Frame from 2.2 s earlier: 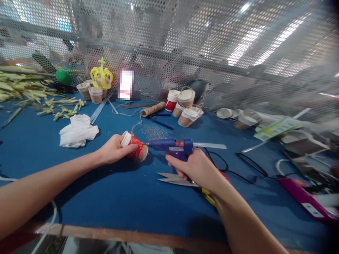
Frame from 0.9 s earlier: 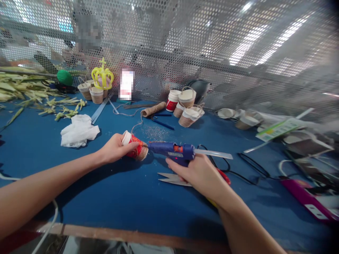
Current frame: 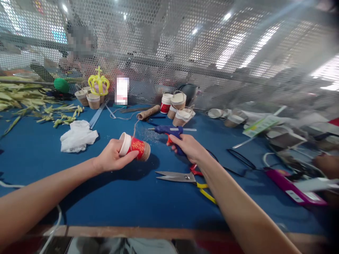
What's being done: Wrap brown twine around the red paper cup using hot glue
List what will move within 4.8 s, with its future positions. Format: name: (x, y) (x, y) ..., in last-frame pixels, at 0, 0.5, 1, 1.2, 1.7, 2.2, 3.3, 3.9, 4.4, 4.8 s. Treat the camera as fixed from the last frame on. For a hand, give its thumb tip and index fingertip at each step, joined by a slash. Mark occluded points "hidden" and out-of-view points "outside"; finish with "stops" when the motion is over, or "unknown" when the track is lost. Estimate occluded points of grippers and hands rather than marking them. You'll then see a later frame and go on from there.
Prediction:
red paper cup: (136, 147) (138, 153) (139, 155) (140, 156) (141, 161) (142, 161) (142, 161) (142, 161) (142, 160) (139, 154)
brown twine strand: (135, 127) (135, 127) (154, 140) (158, 142) (158, 144) (156, 145) (155, 144) (153, 145) (152, 143) (148, 134)
left hand: (136, 154)/(128, 160) (138, 161)/(131, 167) (143, 157)/(138, 164) (144, 151)/(142, 156) (145, 153)/(140, 160) (146, 158)/(143, 163) (145, 162)/(140, 169) (144, 163)/(135, 173) (144, 162)/(134, 174) (141, 153)/(139, 158)
right hand: (167, 136)/(169, 143) (159, 135)/(162, 145) (153, 131)/(152, 134) (162, 128)/(160, 133) (162, 129)/(160, 135) (157, 132)/(157, 138) (154, 135)/(155, 143) (150, 140)/(151, 149) (148, 142)/(150, 150) (149, 139)/(150, 149)

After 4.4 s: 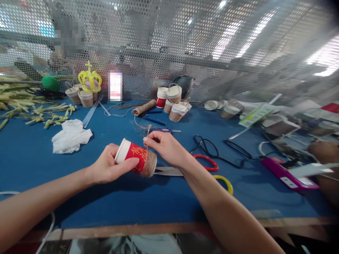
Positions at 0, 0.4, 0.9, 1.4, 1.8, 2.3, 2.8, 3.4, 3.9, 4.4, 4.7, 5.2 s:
red paper cup: (137, 157) (134, 151) (127, 143) (127, 143) (128, 142) (132, 142) (134, 148) (134, 156) (130, 148) (129, 147) stops
blue hot glue gun: (164, 131) (164, 131) (164, 131) (164, 131) (164, 131) (164, 131) (164, 131) (164, 131) (164, 134) (168, 125) (165, 140) (161, 146)
brown twine strand: (147, 139) (142, 130) (125, 127) stops
left hand: (138, 160)/(129, 172) (135, 150)/(134, 155) (132, 135)/(134, 137) (131, 136)/(134, 139) (132, 136)/(135, 139) (132, 139)/(135, 141) (138, 150)/(136, 154) (139, 149)/(131, 160) (134, 144)/(123, 154) (132, 141)/(126, 151) (130, 140)/(127, 149) (131, 140)/(132, 147)
right hand: (143, 138)/(146, 146) (144, 134)/(145, 145) (137, 148)/(136, 143) (137, 148)/(136, 144) (137, 148)/(137, 145) (147, 140)/(149, 145) (150, 137)/(141, 137) (142, 145)/(129, 146) (169, 141)/(170, 141) (160, 135)/(162, 137) (158, 151)/(162, 158) (158, 154)/(167, 163)

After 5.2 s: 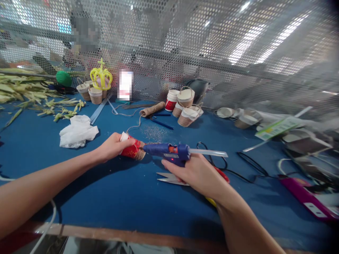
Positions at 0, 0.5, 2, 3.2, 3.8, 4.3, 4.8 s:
blue hot glue gun: (169, 152) (170, 153) (173, 150) (174, 148) (174, 150) (171, 155) (178, 150)
left hand: (136, 141)/(137, 148) (137, 142)/(138, 150) (138, 145)/(130, 156) (137, 149)/(123, 156) (138, 147)/(131, 156) (138, 145)/(141, 151) (136, 151)/(125, 160)
right hand: (164, 159)/(174, 170) (166, 161)/(175, 172) (167, 159)/(182, 173) (167, 158)/(178, 172) (167, 160)/(181, 172) (167, 165)/(176, 177) (170, 160)/(185, 173)

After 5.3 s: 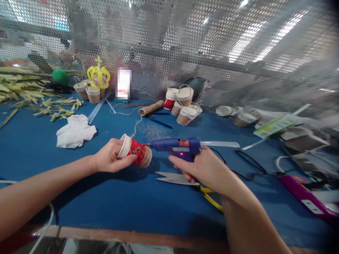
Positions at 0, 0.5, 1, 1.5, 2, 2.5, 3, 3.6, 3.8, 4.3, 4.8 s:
red paper cup: (136, 152) (134, 147) (135, 150) (140, 158) (143, 169) (143, 165) (139, 160) (142, 166) (142, 167) (141, 166) (140, 164)
blue hot glue gun: (178, 147) (176, 132) (171, 135) (175, 140) stops
brown twine strand: (136, 126) (136, 126) (136, 126) (134, 129) (136, 135) (160, 133) (161, 149) (158, 149) (157, 147) (155, 149) (152, 146)
left hand: (136, 156)/(118, 164) (134, 148)/(121, 156) (135, 153)/(121, 160) (139, 169)/(130, 176) (142, 181)/(130, 187) (143, 170)/(128, 177) (142, 155)/(132, 165) (142, 164)/(131, 173) (142, 165)/(130, 174) (141, 167)/(129, 175) (140, 166)/(125, 176)
right hand: (168, 157)/(180, 169) (172, 138)/(175, 138) (172, 137)/(175, 144) (138, 142)/(135, 143) (141, 139)/(129, 152) (154, 140)/(151, 146) (172, 126)/(169, 132) (161, 127)/(161, 135) (159, 130)/(158, 136) (153, 135)/(155, 142) (148, 140)/(150, 148)

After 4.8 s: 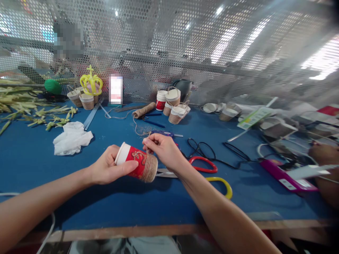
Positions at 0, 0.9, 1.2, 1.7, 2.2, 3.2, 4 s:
red paper cup: (137, 162) (132, 150) (127, 146) (128, 146) (126, 145) (134, 150) (132, 151)
brown twine strand: (147, 145) (135, 128) stops
left hand: (137, 163)/(124, 174) (133, 142)/(131, 149) (127, 135)/(127, 139) (130, 137)/(132, 143) (129, 132)/(134, 138) (138, 161)/(138, 162) (133, 147)/(128, 155)
right hand: (143, 140)/(146, 147) (144, 140)/(145, 146) (138, 143)/(141, 143) (134, 148)/(143, 148) (137, 149)/(144, 151) (144, 139)/(133, 140) (168, 128)/(168, 131)

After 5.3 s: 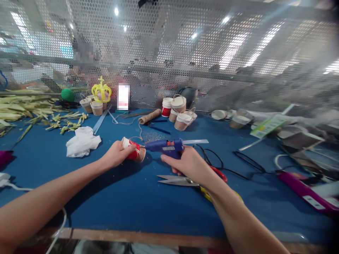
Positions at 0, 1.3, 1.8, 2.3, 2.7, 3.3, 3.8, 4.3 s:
blue hot glue gun: (167, 147) (164, 151) (164, 152) (164, 153) (164, 152) (165, 151) (165, 148) (167, 148)
left hand: (136, 146)/(131, 155) (135, 146)/(135, 152) (136, 145)/(136, 152) (137, 146)/(139, 151) (136, 145)/(138, 151) (136, 146)/(136, 153) (136, 148)/(130, 159) (137, 151)/(130, 160)

